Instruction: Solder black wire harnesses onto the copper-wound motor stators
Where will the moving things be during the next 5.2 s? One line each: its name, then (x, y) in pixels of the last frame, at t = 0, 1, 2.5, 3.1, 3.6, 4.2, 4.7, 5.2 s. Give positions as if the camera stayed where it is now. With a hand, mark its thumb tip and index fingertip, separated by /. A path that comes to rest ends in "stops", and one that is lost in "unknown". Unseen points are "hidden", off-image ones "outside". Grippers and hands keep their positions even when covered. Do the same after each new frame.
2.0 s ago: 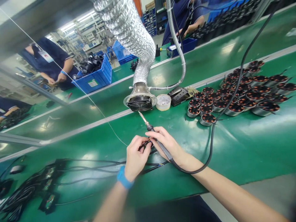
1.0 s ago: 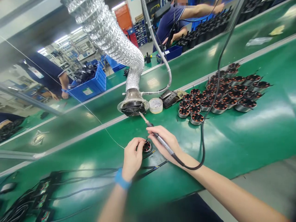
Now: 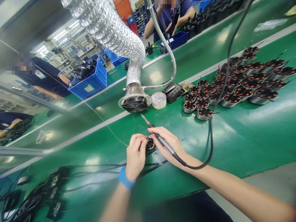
soldering iron with grey handle: (162, 141) (190, 143) (159, 138) (157, 140) (157, 139) (156, 138) stops
copper-wound motor stator: (150, 144) (150, 144) (149, 144) (150, 143) (152, 138) stops
black wire harness with circuit board: (105, 165) (106, 164) (105, 165) (103, 167) (104, 169) (106, 170) (109, 171) (111, 171)
left hand: (144, 141)/(148, 145) (145, 140)/(148, 144) (145, 139)/(148, 143) (142, 138)/(145, 142) (141, 136)/(142, 139) (148, 136)/(146, 139) (149, 137)/(146, 141) (149, 142)/(144, 143)
right hand: (155, 136)/(148, 130) (169, 134)/(164, 141) (155, 144)/(148, 130) (151, 147)/(146, 132) (153, 142)/(146, 133) (154, 142)/(146, 133) stops

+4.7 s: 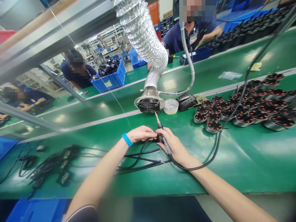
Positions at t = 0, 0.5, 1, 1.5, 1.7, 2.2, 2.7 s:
copper-wound motor stator: (160, 138) (159, 138) (159, 138) (160, 138) (159, 138) (158, 139) (147, 137)
black wire harness with circuit board: (118, 155) (120, 156) (117, 155) (115, 153) (114, 154) (114, 154) (107, 167)
left hand: (158, 135)/(153, 139) (157, 140)/(151, 140) (157, 140)/(151, 144) (153, 140)/(149, 143) (153, 141)/(151, 142) (154, 139)/(149, 144) (147, 132)/(142, 135)

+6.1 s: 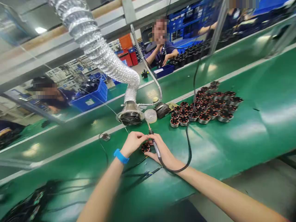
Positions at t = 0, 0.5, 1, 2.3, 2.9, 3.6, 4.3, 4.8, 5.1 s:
left hand: (149, 136)/(149, 140) (150, 144)/(149, 148) (158, 144)/(150, 152) (132, 152)/(137, 148) (140, 144)/(141, 148) (148, 147)/(149, 147) (143, 142)/(144, 144) (145, 160)/(143, 160) (140, 156)/(141, 158)

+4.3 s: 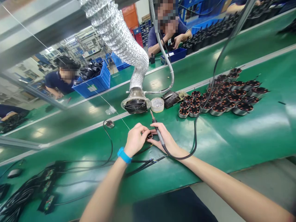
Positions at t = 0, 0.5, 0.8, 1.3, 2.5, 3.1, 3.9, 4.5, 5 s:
soldering iron with grey handle: (159, 134) (159, 134) (164, 133) (154, 134) (153, 135) (152, 138) (172, 137) (174, 134) (176, 135)
black wire harness with circuit board: (102, 166) (102, 167) (100, 166) (93, 168) (94, 166) (97, 165) (98, 164) stops
left hand: (148, 131)/(149, 133) (149, 148)/(147, 149) (145, 145)/(146, 146) (141, 138)/(143, 141) (142, 143)/(143, 147) (140, 139)/(139, 143) (140, 138)/(140, 140) stops
right hand: (149, 140)/(151, 127) (149, 140)/(151, 126) (152, 136)/(154, 126) (144, 137)/(144, 131) (144, 138)/(143, 132) (145, 137)/(142, 132) (155, 132)/(152, 138) (158, 130)/(154, 135) (158, 130)/(154, 134)

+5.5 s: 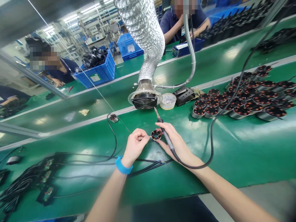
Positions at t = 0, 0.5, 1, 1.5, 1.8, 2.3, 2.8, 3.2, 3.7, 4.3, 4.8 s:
soldering iron with grey handle: (166, 136) (164, 137) (162, 139) (168, 140) (197, 148) (193, 145) (196, 144) (178, 145) (162, 139) stops
copper-wound motor stator: (156, 134) (152, 137) stops
right hand: (159, 139)/(156, 125) (157, 140)/(154, 127) (158, 139)/(151, 132) (161, 137)/(156, 129) (175, 139)/(170, 143) (172, 137)/(167, 142) (176, 135)/(169, 139) (165, 136)/(159, 135) (156, 137)/(149, 128) (157, 137)/(151, 130) (157, 139)/(150, 131)

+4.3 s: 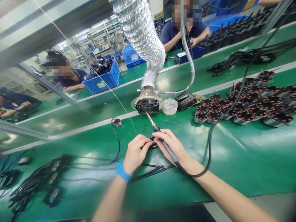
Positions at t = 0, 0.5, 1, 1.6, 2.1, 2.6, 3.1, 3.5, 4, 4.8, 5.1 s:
soldering iron with grey handle: (164, 143) (163, 144) (167, 142) (175, 143) (197, 149) (199, 149) (166, 141) (163, 141) (163, 141) hidden hidden
black wire harness with circuit board: (105, 168) (106, 168) (106, 167) (108, 166) (107, 164) (107, 165) (107, 165) (106, 166) (105, 167) (117, 176) (112, 184)
left hand: (151, 142)/(154, 145) (151, 140)/(154, 144) (152, 139)/(154, 143) (154, 139)/(154, 144) (153, 139)/(155, 143) (153, 138)/(154, 143) (153, 138)/(154, 143) (151, 139)/(153, 143) (146, 138)/(147, 142) (151, 141)/(149, 142) (148, 144)/(146, 147)
right hand: (159, 141)/(153, 134) (159, 143)/(152, 135) (157, 144)/(157, 131) (165, 138)/(163, 133) (177, 140)/(172, 145) (178, 138)/(173, 143) (159, 144)/(156, 132) (157, 146)/(153, 132) (159, 144)/(154, 133) unknown

